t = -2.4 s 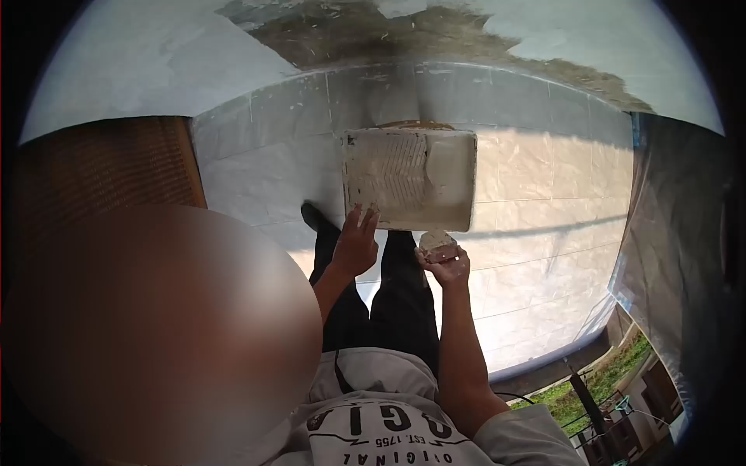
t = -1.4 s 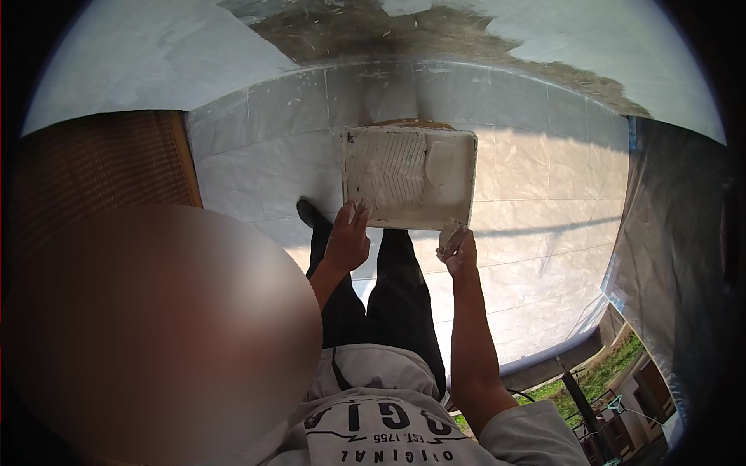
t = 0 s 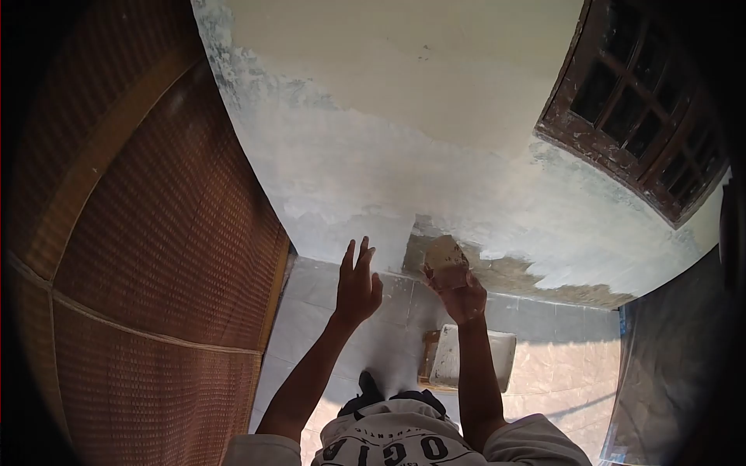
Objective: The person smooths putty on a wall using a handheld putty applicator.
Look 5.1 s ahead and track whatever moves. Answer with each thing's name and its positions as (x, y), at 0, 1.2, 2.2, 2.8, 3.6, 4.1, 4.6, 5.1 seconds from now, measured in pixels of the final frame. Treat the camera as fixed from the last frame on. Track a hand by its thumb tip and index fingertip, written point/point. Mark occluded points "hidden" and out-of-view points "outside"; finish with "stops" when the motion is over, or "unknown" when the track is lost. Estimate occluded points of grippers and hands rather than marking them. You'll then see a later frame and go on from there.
putty-covered red hand applicator: (446, 262) (383, 94) (354, 72) (382, 53) (394, 60) (400, 77) (383, 53) (337, 73)
left hand: (373, 277)/(371, 250) (316, 122)/(325, 103) (297, 100)/(304, 89) (298, 101)/(305, 88) (298, 102)/(305, 88) (298, 102)/(305, 89) (298, 102)/(305, 88) (282, 103)/(289, 91)
right hand: (473, 273)/(445, 250) (380, 105)/(391, 87) (340, 91)/(351, 64) (367, 72)/(378, 47) (377, 80)/(388, 54) (383, 89)/(399, 66) (364, 64)/(384, 46) (319, 84)/(332, 66)

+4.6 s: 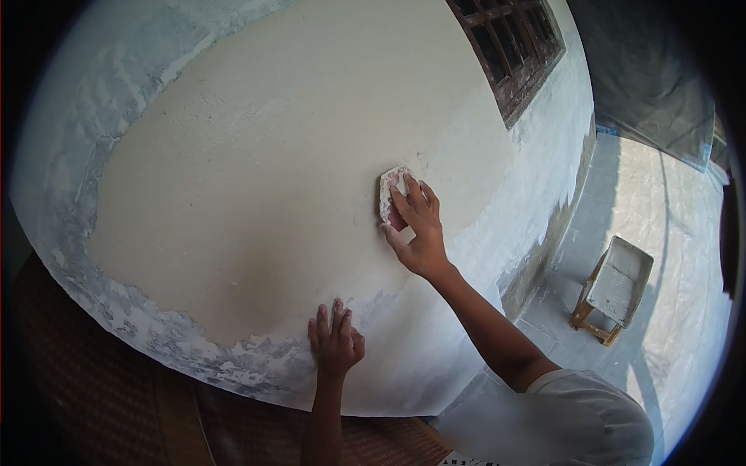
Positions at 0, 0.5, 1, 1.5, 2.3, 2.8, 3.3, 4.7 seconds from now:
putty-covered red hand applicator: (396, 199) (369, 265) (378, 252) (383, 212) (378, 222) (401, 255) (386, 209) (415, 220)
left hand: (351, 330)/(344, 313) (336, 348)/(333, 332) (336, 349)/(335, 333) (340, 347)/(348, 328) (339, 343)/(350, 324) stops
right hand: (388, 229)/(393, 191) (361, 294)/(359, 264) (373, 285)/(367, 258) (376, 245)/(376, 212) (377, 258)/(375, 228) (398, 277)/(394, 254) (383, 252)/(382, 220) (409, 252)/(408, 225)

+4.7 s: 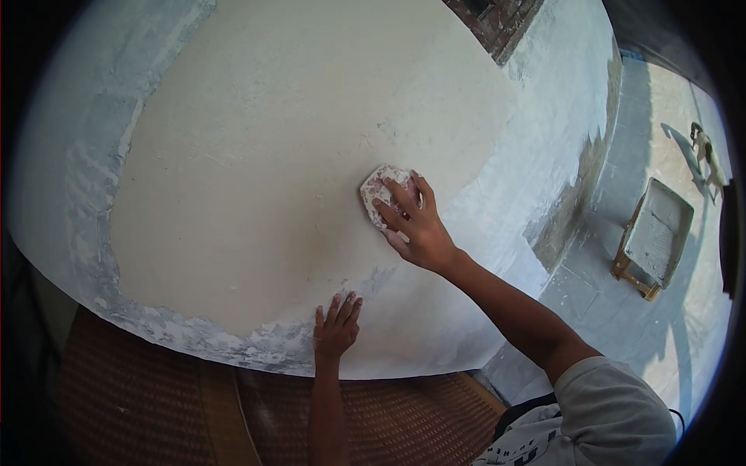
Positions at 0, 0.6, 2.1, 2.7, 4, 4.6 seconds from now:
putty-covered red hand applicator: (388, 197) (380, 204) (404, 208) (349, 181) (384, 169) (408, 208)
right hand: (389, 230)/(378, 205) (380, 234)/(369, 209) (399, 237)/(393, 208) (342, 218)/(336, 185) (378, 202)/(370, 174) (400, 235)/(394, 210)

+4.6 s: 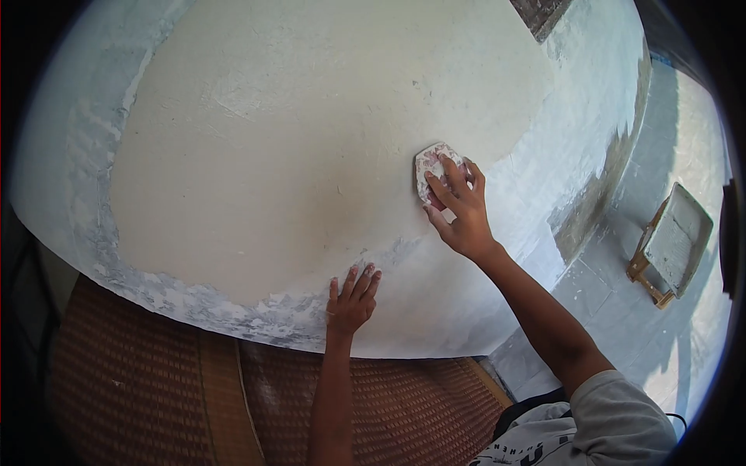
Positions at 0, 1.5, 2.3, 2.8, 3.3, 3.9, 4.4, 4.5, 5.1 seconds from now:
putty-covered red hand applicator: (441, 176) (410, 203) (391, 195) (365, 260) (343, 252) (360, 243) (368, 265) (387, 206) (408, 140)
right hand: (429, 205)/(425, 177) (406, 237)/(397, 211) (386, 226)/(380, 200) (362, 283)/(354, 260) (337, 274)/(332, 248) (347, 264)/(350, 237) (359, 293)/(357, 267) (370, 239)/(373, 206) (392, 172)/(396, 137)

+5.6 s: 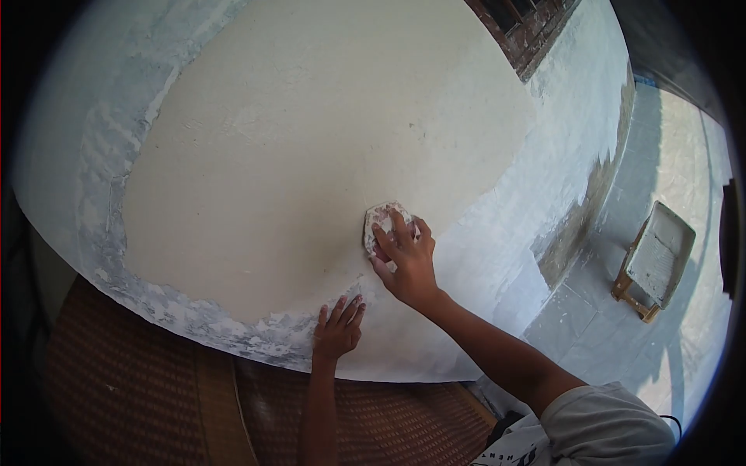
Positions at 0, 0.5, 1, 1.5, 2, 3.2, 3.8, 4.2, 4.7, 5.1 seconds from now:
putty-covered red hand applicator: (387, 232) (362, 256) (354, 284) (372, 287) (415, 229) (385, 205) (345, 303) (362, 248) (315, 312) (319, 297)
left hand: (355, 324)/(361, 305) (355, 325)/(359, 307) (353, 327)/(356, 311) (352, 329)/(356, 314) (352, 328)/(356, 314) (355, 324)/(356, 311) (357, 326)/(357, 310) (342, 339)/(343, 326) (344, 339)/(344, 325) (338, 338)/(339, 323)
right hand: (376, 262)/(374, 230) (354, 285)/(351, 257) (351, 295)/(350, 269) (366, 306)/(369, 281) (403, 251)/(411, 224) (368, 228)/(378, 198) (336, 328)/(336, 303) (350, 271)/(357, 246) (310, 327)/(308, 304) (312, 317)/(310, 295)

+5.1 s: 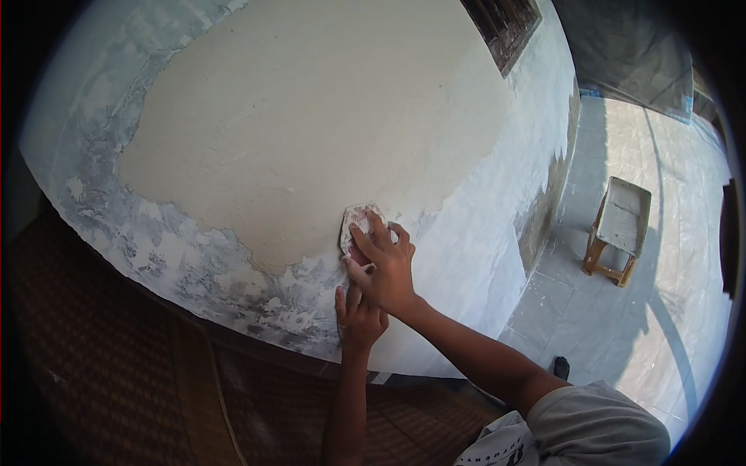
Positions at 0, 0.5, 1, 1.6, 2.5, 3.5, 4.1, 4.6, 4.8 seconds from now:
putty-covered red hand applicator: (362, 235) (379, 258) (370, 249) (465, 132) (436, 203) (416, 103) (416, 194) (413, 211) (430, 226)
left hand: (370, 300)/(370, 281) (380, 300)/(374, 283) (381, 299)/(374, 280) (388, 288)/(376, 271) (397, 283)/(379, 267) (376, 294)/(372, 282) stops
right hand: (350, 265)/(352, 233) (370, 275)/(370, 245) (358, 272)/(361, 241) (454, 156)/(461, 127) (438, 232)/(437, 190) (415, 126)/(419, 98) (415, 204)/(417, 172) (411, 232)/(416, 198) (431, 241)/(429, 214)

